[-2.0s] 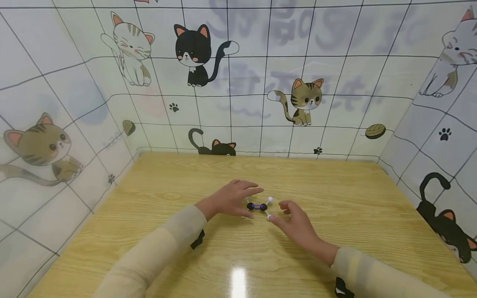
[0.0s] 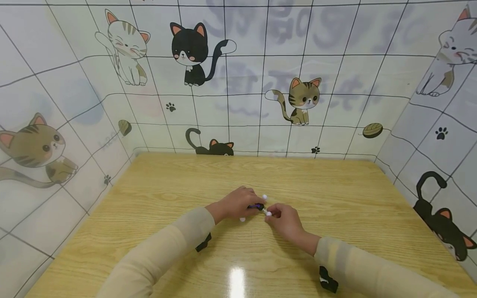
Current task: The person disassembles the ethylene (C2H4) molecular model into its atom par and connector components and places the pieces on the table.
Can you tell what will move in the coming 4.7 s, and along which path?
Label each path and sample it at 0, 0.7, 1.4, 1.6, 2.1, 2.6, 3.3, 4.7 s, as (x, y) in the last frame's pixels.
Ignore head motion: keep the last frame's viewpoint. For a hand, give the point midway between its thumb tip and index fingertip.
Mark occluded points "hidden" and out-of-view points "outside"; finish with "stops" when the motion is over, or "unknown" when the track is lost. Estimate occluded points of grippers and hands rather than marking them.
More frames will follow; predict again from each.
black and purple molecular model body: (256, 206) (257, 203) (258, 199) (259, 199) (257, 199) (255, 200) (253, 199) (239, 197)
white hydrogen atom ball: (268, 214) (270, 208) (271, 202) (271, 201) (271, 200) (269, 201) (267, 200) (286, 190)
thin white connector rod: (265, 211) (266, 206) (266, 200) (266, 200) (266, 199) (264, 200) (261, 199) (247, 197)
white hydrogen atom ball: (265, 196) (261, 193) (260, 187) (258, 187) (256, 187) (253, 188) (250, 186) (236, 185)
left hand: (265, 208) (265, 204) (265, 199) (266, 199) (268, 200) (267, 202) (264, 201) (249, 199)
right hand: (269, 216) (271, 208) (272, 201) (272, 201) (271, 199) (270, 201) (268, 200) (287, 189)

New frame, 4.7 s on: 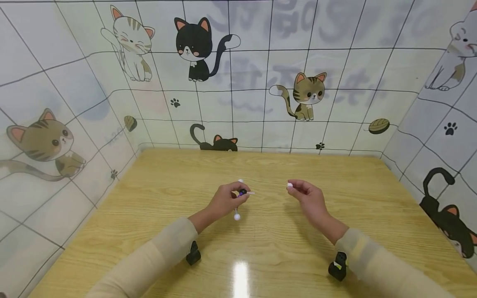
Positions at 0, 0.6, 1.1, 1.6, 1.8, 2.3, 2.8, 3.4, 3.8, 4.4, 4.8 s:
black and purple molecular model body: (242, 192) (242, 192) (242, 192) (240, 193) (241, 193) (242, 193) (242, 194) (242, 195) (245, 197) (248, 198) (249, 199)
white hydrogen atom ball: (289, 185) (313, 170) (327, 169) (325, 179) stops
thin white connector rod: (250, 193) (251, 193) (250, 193) (249, 193) (249, 194) (250, 194) (250, 194) (251, 196) (254, 197) (257, 199) (258, 200)
white hydrogen atom ball: (240, 180) (240, 181) (240, 181) (239, 181) (239, 181) (240, 182) (240, 182) (241, 184) (243, 185) (247, 186) (248, 186)
right hand: (291, 185) (316, 169) (329, 168) (327, 179) (326, 181) (326, 180) (326, 176) (310, 181) (294, 190) (268, 201) (264, 200)

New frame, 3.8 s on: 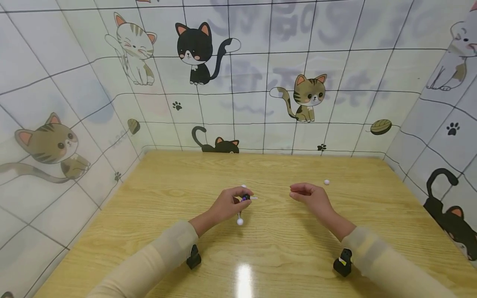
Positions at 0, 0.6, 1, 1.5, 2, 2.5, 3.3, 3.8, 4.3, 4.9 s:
thin white connector rod: (254, 198) (258, 200) (259, 201) (259, 202) (260, 202) (267, 197) (270, 181) (271, 177) (273, 181) (271, 182)
right hand: (294, 191) (268, 202) (264, 201) (262, 203) (263, 202) (271, 198) (275, 181) (277, 177) (276, 181) (277, 182)

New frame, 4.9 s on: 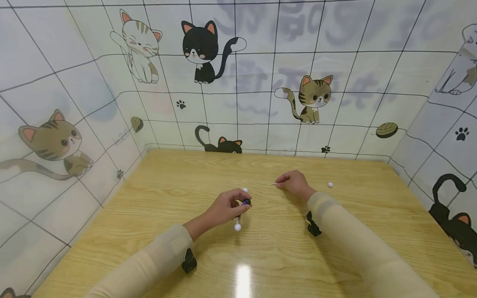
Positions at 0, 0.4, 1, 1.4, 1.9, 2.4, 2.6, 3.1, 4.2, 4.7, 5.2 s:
white hydrogen atom ball: (245, 190) (245, 190) (251, 194) (253, 197) (255, 198) (261, 201) (261, 201) (262, 202) (262, 207) stops
right hand: (280, 184) (280, 183) (281, 182) (280, 182) (279, 185) (274, 191) (272, 193) (270, 199) (264, 208) stops

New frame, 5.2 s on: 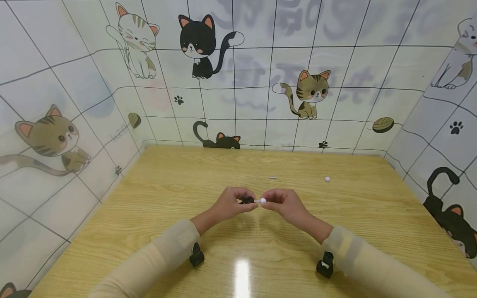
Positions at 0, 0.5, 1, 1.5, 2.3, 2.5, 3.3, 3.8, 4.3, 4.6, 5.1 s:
white hydrogen atom ball: (263, 200) (266, 201) (268, 203) (284, 194) (309, 184) (320, 180) (342, 182) (337, 183) (337, 185) (337, 184) hidden
right hand: (264, 202) (267, 204) (270, 204) (285, 195) (311, 184) (321, 179) (343, 181) (339, 183) (338, 183) (338, 183) (338, 178)

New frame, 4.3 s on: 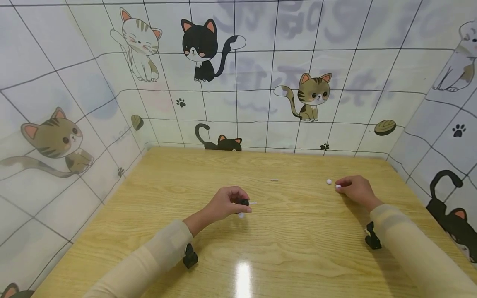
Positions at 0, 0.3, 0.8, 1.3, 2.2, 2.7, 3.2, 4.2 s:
right hand: (340, 185) (339, 185) (339, 180) (325, 182) (274, 201) (264, 204) stops

